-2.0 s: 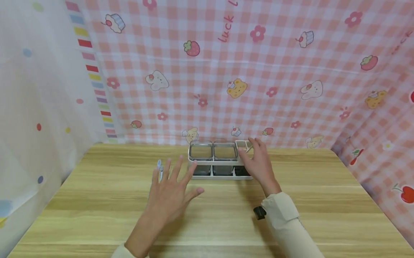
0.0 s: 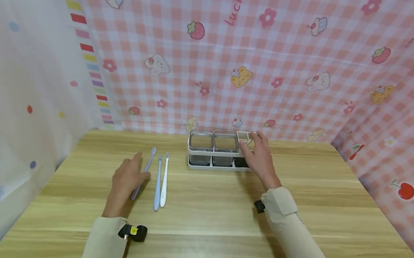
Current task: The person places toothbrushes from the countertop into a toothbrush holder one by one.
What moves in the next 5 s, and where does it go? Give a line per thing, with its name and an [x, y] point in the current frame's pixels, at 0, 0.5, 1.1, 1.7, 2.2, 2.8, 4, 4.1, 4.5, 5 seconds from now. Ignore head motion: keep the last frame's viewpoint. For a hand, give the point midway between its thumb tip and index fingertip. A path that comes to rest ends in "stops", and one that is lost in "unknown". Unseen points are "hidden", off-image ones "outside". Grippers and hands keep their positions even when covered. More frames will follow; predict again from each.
purple toothbrush: [144, 173] [143, 173] [142, 173] [144, 166] [148, 157] [160, 138] [201, 120] [205, 120] [217, 112] [238, 107]
left hand: [146, 162] [148, 166] [147, 165] [148, 158] [152, 149] [163, 131] [200, 118] [203, 117] [215, 111] [234, 105]

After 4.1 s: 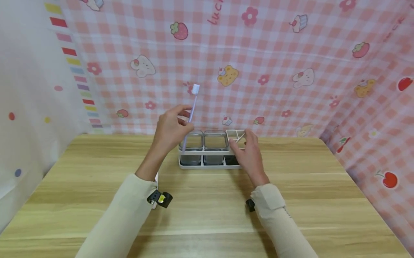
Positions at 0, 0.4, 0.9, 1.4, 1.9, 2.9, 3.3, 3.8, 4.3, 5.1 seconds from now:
purple toothbrush: [190, 119] [201, 111] [222, 105] [231, 104] [236, 107] [241, 116] [242, 119] [242, 122] [241, 124] [242, 127]
left hand: [191, 117] [203, 110] [221, 104] [231, 103] [237, 106] [242, 114] [242, 115] [244, 118] [244, 120] [244, 123]

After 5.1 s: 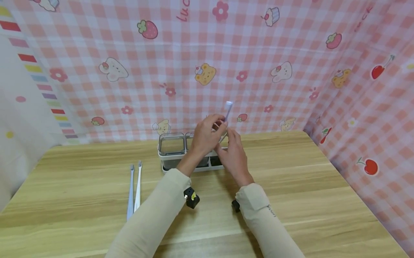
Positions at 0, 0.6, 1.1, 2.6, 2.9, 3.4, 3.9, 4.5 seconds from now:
purple toothbrush: [223, 126] [223, 126] [221, 132] stops
left hand: [225, 122] [224, 125] [222, 130] [219, 133] [215, 129] [206, 126] [180, 125] [154, 125]

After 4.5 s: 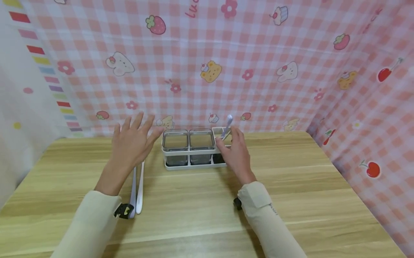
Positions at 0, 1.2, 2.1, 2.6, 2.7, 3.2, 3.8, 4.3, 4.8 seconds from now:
light blue toothbrush: [133, 190] [133, 190] [133, 190] [118, 188] [113, 188] [112, 187] [114, 180] [121, 167] [129, 154]
left hand: [159, 121] [134, 141] [135, 159] [135, 165] [135, 166] [137, 163] [138, 154] [144, 142] [153, 129]

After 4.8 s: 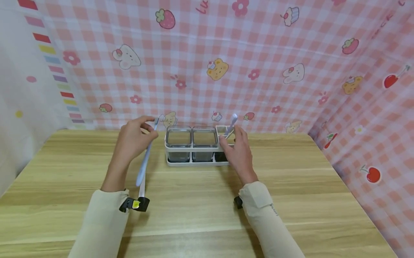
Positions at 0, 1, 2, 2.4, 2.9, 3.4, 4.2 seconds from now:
light blue toothbrush: [148, 153] [185, 134] [215, 111] [221, 106] [224, 103] [225, 105] [226, 113]
left hand: [157, 125] [193, 106] [219, 86] [225, 82] [226, 80] [227, 84] [229, 92]

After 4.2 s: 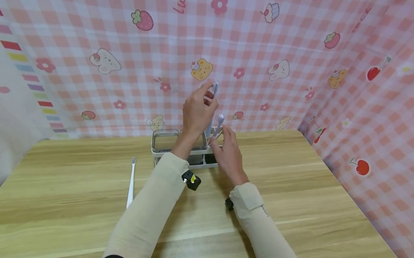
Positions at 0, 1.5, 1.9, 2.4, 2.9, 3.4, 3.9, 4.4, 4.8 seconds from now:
light blue toothbrush: [212, 114] [209, 130] [208, 131] [209, 132] [208, 128] stops
left hand: [214, 92] [211, 111] [209, 114] [209, 115] [206, 116] [185, 109] [164, 110] [147, 125] [134, 136]

